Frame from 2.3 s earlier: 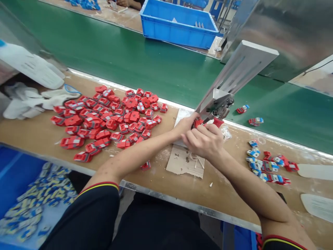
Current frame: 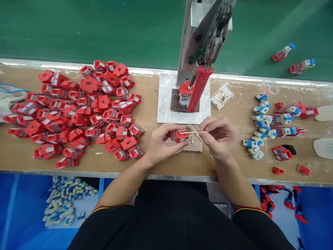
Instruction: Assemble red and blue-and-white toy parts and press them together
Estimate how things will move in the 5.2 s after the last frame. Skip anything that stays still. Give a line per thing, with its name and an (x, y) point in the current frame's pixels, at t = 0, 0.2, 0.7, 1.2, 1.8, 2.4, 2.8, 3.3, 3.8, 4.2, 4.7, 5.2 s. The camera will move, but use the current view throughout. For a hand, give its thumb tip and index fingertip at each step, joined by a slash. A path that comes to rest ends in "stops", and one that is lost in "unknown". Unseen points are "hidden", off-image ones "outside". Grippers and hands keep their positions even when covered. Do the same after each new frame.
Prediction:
wooden cotton swab: (191, 132) (189, 132) (203, 132) (196, 130) (190, 134) (193, 133) (193, 133) (204, 129) (190, 134) (194, 132) stops
left hand: (189, 143)/(184, 131) (190, 143)/(185, 131) (189, 142)/(184, 130) (185, 138)/(181, 127) (186, 138)/(183, 129) (185, 137)/(182, 129) (184, 137)/(182, 129) (185, 138)/(181, 129) (188, 141)/(183, 131) (187, 140)/(183, 131) (186, 141)/(180, 129) (185, 138)/(180, 129)
right hand: (198, 131)/(205, 135) (196, 131)/(201, 135) (208, 131)/(215, 136) (197, 129)/(199, 133) (194, 133)/(199, 137) (196, 131)/(203, 135) (196, 131)/(203, 136) (206, 129)/(212, 132) (191, 135)/(198, 139) (196, 131)/(201, 137) (197, 131)/(196, 135) (199, 130)/(200, 134)

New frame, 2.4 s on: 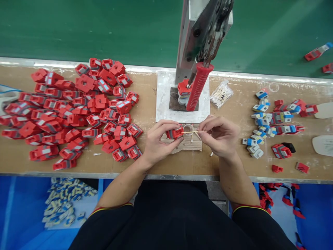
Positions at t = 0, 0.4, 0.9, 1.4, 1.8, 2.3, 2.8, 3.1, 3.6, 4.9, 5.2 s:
red toy part: (175, 133) (175, 132) (175, 132) (176, 135) (175, 135) (175, 132) (174, 132) (175, 133) (175, 133) (168, 123) (167, 123)
wooden cotton swab: (193, 132) (193, 133) (203, 128) (189, 133) (193, 131) (193, 129) (193, 129) (194, 133) (192, 131) (217, 124) (221, 127)
left hand: (184, 136)/(181, 129) (184, 136)/(181, 129) (184, 137)/(180, 129) (187, 140)/(182, 131) (186, 140)/(182, 130) (186, 140)/(179, 129) (184, 137)/(180, 128) (185, 139)/(181, 129) (185, 139)/(181, 129) (177, 131)/(169, 119) (176, 129)/(165, 116)
right hand: (195, 130)/(203, 135) (196, 130)/(203, 135) (206, 128)/(212, 132) (191, 135)/(198, 139) (196, 130)/(201, 136) (196, 130)/(196, 134) (199, 130)/(200, 133) (199, 132)/(205, 137) (194, 131)/(201, 136) (221, 122)/(223, 119) (254, 118)/(256, 111)

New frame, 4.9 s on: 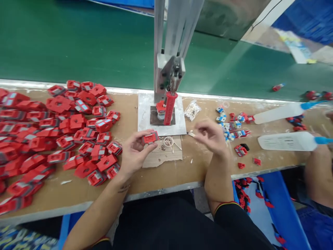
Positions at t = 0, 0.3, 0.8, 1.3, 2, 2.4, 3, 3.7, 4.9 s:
red toy part: (150, 138) (149, 137) (148, 136) (152, 139) (154, 139) (154, 142) (167, 159) (145, 122) hidden
blue-and-white toy part: hidden (223, 125) (215, 123) (183, 140) (161, 144) (160, 147) (170, 169) (148, 128) hidden
left hand: (159, 143)/(151, 134) (157, 142)/(147, 131) (157, 141)/(148, 132) (158, 146)/(153, 134) (155, 148)/(158, 140) (166, 160)/(159, 140) (173, 174)/(168, 155) (143, 130)/(157, 117) (147, 122)/(170, 113)
right hand: (193, 132)/(195, 130) (219, 127)/(219, 122) (217, 126)/(217, 122) (181, 148)/(188, 141) (155, 151)/(161, 147) (162, 163)/(160, 152) (183, 148)/(164, 157) (179, 136)/(168, 132) (173, 114)/(171, 99)

